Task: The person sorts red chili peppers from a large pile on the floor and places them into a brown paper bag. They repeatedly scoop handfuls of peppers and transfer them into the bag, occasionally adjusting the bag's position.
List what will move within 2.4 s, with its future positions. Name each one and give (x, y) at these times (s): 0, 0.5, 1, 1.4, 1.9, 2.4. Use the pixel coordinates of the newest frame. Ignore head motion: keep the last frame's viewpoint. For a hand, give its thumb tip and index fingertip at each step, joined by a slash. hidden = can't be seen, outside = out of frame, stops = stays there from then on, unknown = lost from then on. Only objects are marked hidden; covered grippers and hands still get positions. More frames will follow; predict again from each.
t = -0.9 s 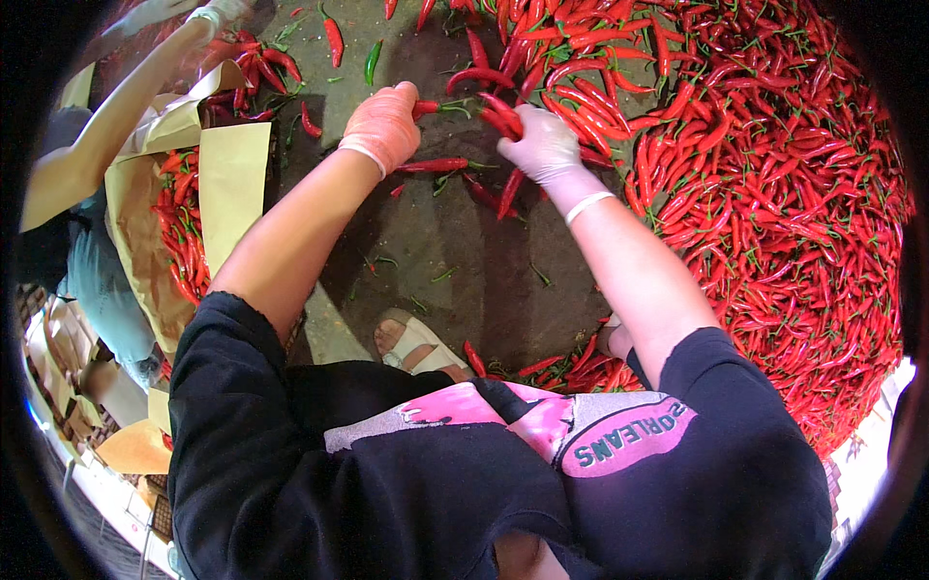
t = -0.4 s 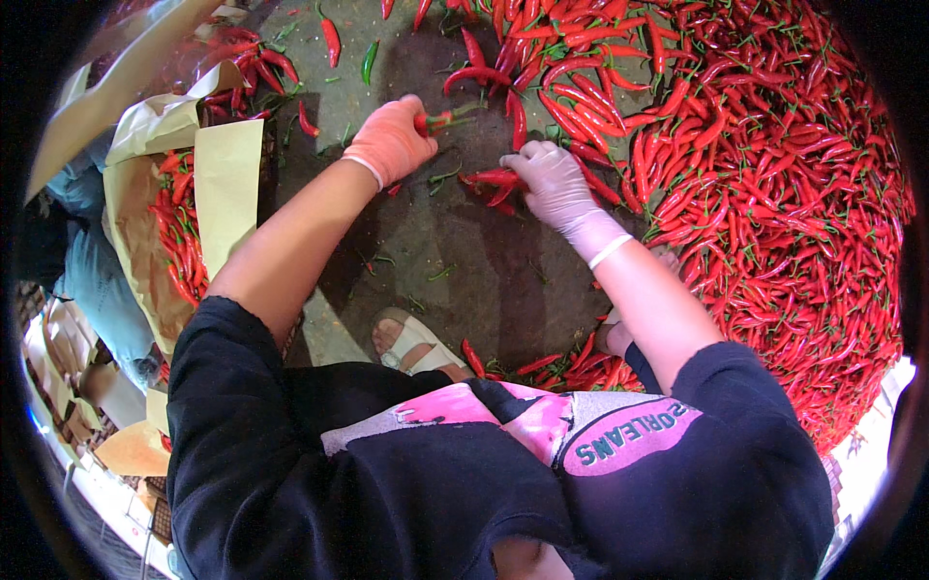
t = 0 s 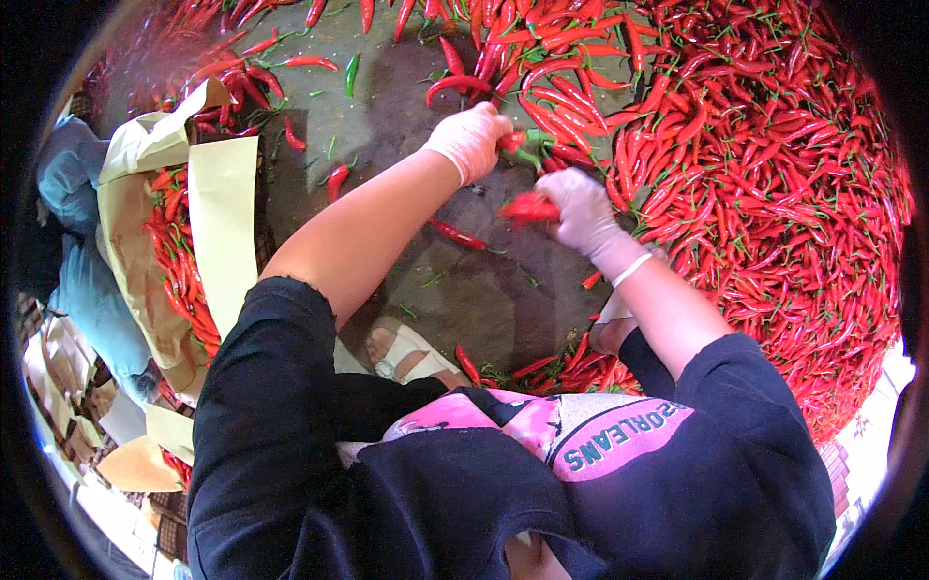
bunch of red chili peppers: (509, 141) (459, 278) (484, 224) (496, 94) (517, 89) (482, 123)
bunch of red chili peppers: (530, 209) (545, 106) (563, 162) (544, 171) (576, 43) (544, 118)
left hand: (492, 147)/(499, 130) (452, 264)/(457, 257) (472, 239)/(480, 219) (480, 90)/(489, 78) (554, 95)/(538, 89) (517, 135)/(507, 95)
right hand: (552, 199)/(546, 180) (567, 124)/(578, 94) (580, 184)/(582, 133) (563, 194)/(572, 140) (580, 77)/(585, 50) (513, 152)/(527, 98)

